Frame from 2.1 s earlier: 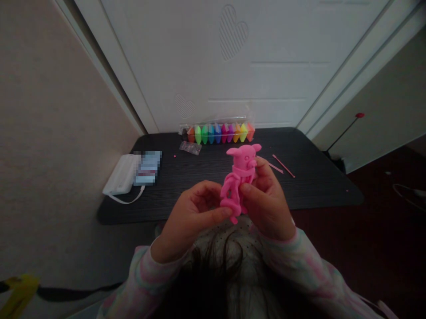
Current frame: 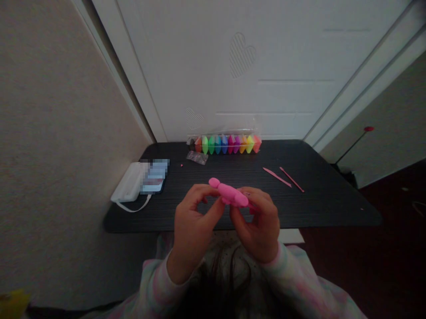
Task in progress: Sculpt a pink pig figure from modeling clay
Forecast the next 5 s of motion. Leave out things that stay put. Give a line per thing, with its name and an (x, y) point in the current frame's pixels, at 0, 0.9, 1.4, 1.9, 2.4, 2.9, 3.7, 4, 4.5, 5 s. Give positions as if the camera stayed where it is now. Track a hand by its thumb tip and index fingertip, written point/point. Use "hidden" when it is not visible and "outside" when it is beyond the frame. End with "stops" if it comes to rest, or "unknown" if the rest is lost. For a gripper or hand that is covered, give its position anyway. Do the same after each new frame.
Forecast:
pink clay pig figure: (230, 196) (230, 195) (233, 193) (233, 194) (234, 195) (233, 195) (233, 196) (244, 207) (245, 217) (254, 212)
left hand: (222, 199)/(223, 196) (222, 198)/(223, 196) (221, 197)/(217, 184) (220, 198)/(221, 188) (221, 201)/(222, 190) (221, 200)/(221, 191) (218, 200)/(221, 195) (219, 206)/(225, 203) (236, 220)/(236, 220) (236, 222)/(240, 223)
right hand: (234, 207)/(243, 196) (234, 206)/(242, 193) (233, 205)/(244, 187) unknown

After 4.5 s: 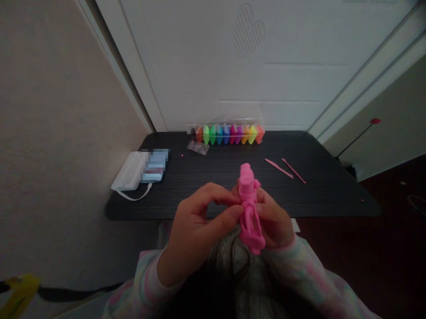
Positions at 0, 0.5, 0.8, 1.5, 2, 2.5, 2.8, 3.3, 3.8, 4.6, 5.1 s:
pink clay pig figure: (250, 206) (259, 202) (257, 199) (253, 198) (241, 178) (234, 179) (234, 181) (232, 178) (240, 196) stops
left hand: (240, 209)/(240, 209) (240, 211)/(244, 211) (243, 214)/(246, 211) (249, 221)/(246, 215) (244, 206)/(230, 180) (233, 196)/(222, 173) (231, 191)/(223, 176) (209, 176)/(206, 167) (215, 185)/(217, 179) (237, 206)/(240, 200) (239, 203)/(240, 200)
right hand: (251, 206)/(239, 193) (257, 191)/(241, 188) (258, 197)/(244, 183) (257, 197)/(243, 179) (244, 182)/(250, 172) (243, 181)/(243, 171) (241, 182)/(242, 169) (233, 185)/(242, 171) (246, 201)/(243, 190) (253, 205)/(249, 200) (246, 204)/(242, 201)

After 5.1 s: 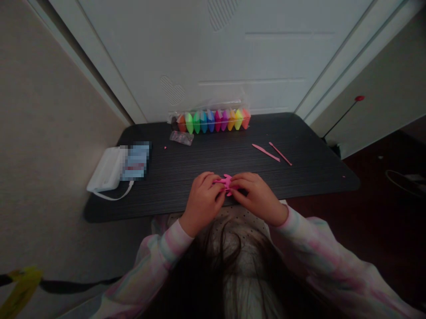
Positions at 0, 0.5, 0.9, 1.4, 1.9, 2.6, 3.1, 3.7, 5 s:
pink clay pig figure: (227, 184) (226, 185) (227, 185) (230, 184) (231, 185) (218, 172) (211, 160) (217, 159) (207, 173)
thin pink sculpting stick: (280, 153) (280, 153) (280, 153) (280, 153) (280, 153) (280, 153) hidden hidden (271, 149)
left hand: (224, 192)/(226, 188) (226, 191)/(227, 189) (225, 192)/(227, 188) (226, 192)/(229, 191) (220, 193)/(225, 184) (209, 185)/(208, 170) (193, 178)/(192, 171) (192, 177)/(191, 172) (208, 172)/(201, 158)
right hand: (232, 192)/(228, 189) (230, 191)/(227, 190) (233, 190)/(229, 189) (246, 188)/(240, 187) (241, 200)/(235, 177) (222, 176)/(214, 156) (208, 158)/(210, 151) (220, 161)/(210, 147) (266, 151)/(267, 151)

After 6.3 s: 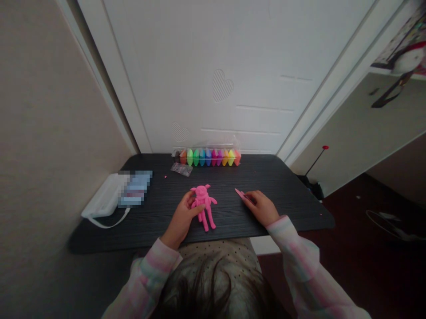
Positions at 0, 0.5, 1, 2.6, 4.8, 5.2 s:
pink clay pig figure: (204, 204) (204, 204) (212, 204) (256, 174) stops
left hand: (205, 204)/(200, 191) (206, 205)/(201, 190) (213, 208)/(206, 189) (202, 205)/(201, 198) (202, 206)/(203, 202) (200, 205)/(200, 200)
right hand: (244, 199)/(243, 198) (245, 200)/(243, 193) (214, 204)/(216, 186) (246, 155)/(246, 156) unknown

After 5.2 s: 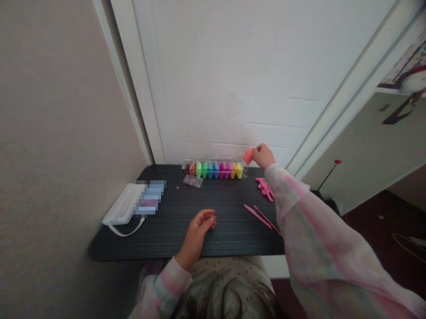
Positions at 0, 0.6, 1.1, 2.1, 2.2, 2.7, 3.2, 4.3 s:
coral clay packet: hidden (225, 244) (221, 238) (230, 214) (229, 215) (232, 213) (220, 213) (220, 221)
empty clear plastic wrapper: (193, 181) (193, 181) (193, 181) (185, 179) (183, 179) (178, 176) (181, 178) (181, 178)
left hand: (213, 218)/(213, 212) (234, 251)/(228, 256) (230, 252)/(225, 240) (195, 190)/(192, 188) (189, 187)/(187, 186) (180, 186)/(183, 182) (219, 219)/(223, 205) (219, 219)/(221, 214)

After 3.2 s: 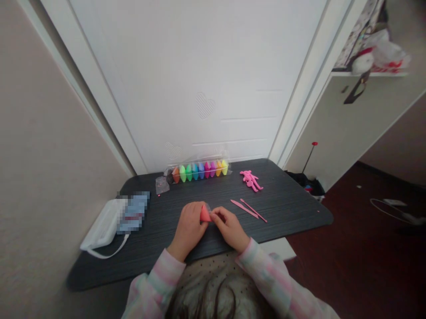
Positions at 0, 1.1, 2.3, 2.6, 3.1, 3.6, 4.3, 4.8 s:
coral clay packet: (205, 214) (206, 222) (207, 225) stops
left hand: (205, 221)/(207, 206) (206, 220)/(207, 214) (209, 222)/(211, 216) stops
right hand: (213, 215)/(210, 219) (209, 224)/(209, 226) (210, 227)/(212, 232) (212, 222)/(211, 224) (213, 222)/(211, 225) (213, 223)/(210, 223) (212, 225)/(211, 224) (210, 227)/(212, 233)

